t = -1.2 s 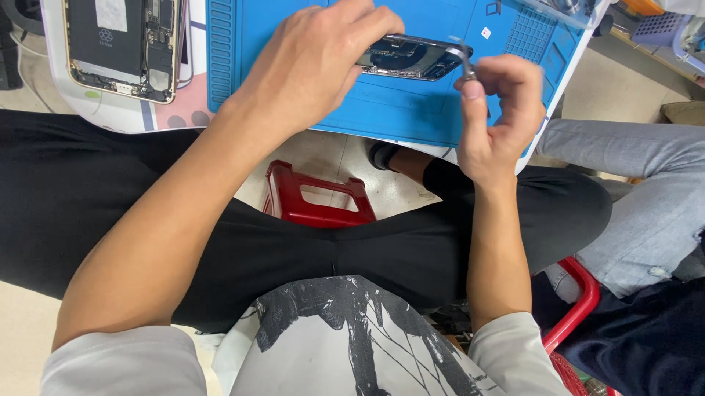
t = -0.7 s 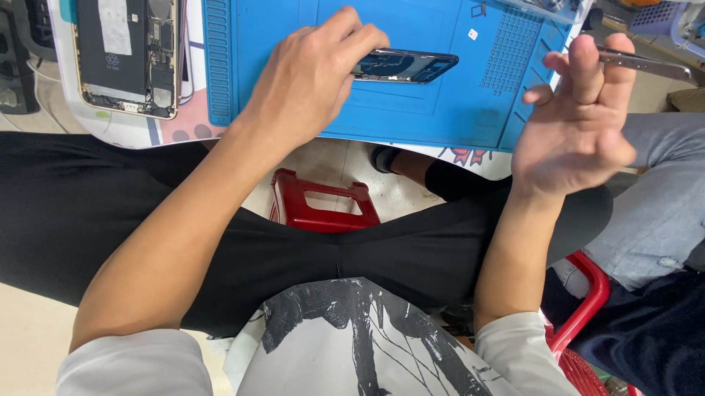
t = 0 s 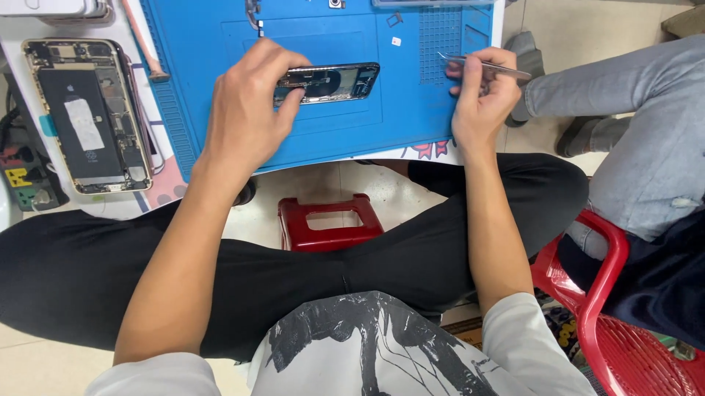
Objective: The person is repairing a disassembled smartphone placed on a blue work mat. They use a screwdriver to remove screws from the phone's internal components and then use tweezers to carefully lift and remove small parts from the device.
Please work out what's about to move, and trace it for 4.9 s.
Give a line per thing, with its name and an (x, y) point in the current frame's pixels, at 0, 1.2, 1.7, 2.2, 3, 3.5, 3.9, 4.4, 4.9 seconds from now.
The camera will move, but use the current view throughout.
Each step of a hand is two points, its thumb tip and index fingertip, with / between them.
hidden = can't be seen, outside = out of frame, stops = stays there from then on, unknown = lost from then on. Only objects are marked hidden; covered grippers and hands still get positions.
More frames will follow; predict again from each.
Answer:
curved metal tweezers: (485, 66) (452, 71) (453, 71) (455, 68) (456, 68) (457, 67) (462, 80) (467, 75) (457, 69)
right hand: (474, 57)/(471, 57) (442, 62)/(439, 60) (442, 63)/(439, 63) (446, 62)/(441, 63) (447, 62)/(443, 60) (448, 61)/(443, 59) (447, 74)/(444, 75) (453, 69)/(448, 76) (450, 60)/(443, 59)

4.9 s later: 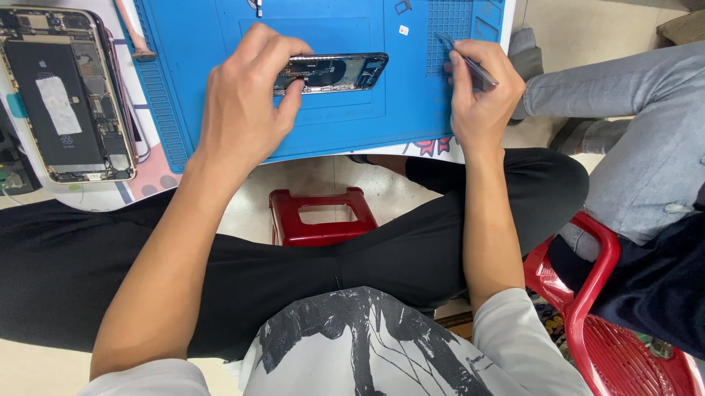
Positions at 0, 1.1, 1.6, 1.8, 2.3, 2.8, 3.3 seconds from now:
curved metal tweezers: (468, 61) (458, 66) (458, 68) (458, 67) (478, 61) (471, 56) (486, 66)
right hand: (461, 51)/(453, 49) (449, 56)/(442, 55) (449, 58)/(442, 56) (449, 58)/(442, 54) (466, 52)/(462, 48) (460, 48)/(459, 45) (472, 58)/(468, 54)

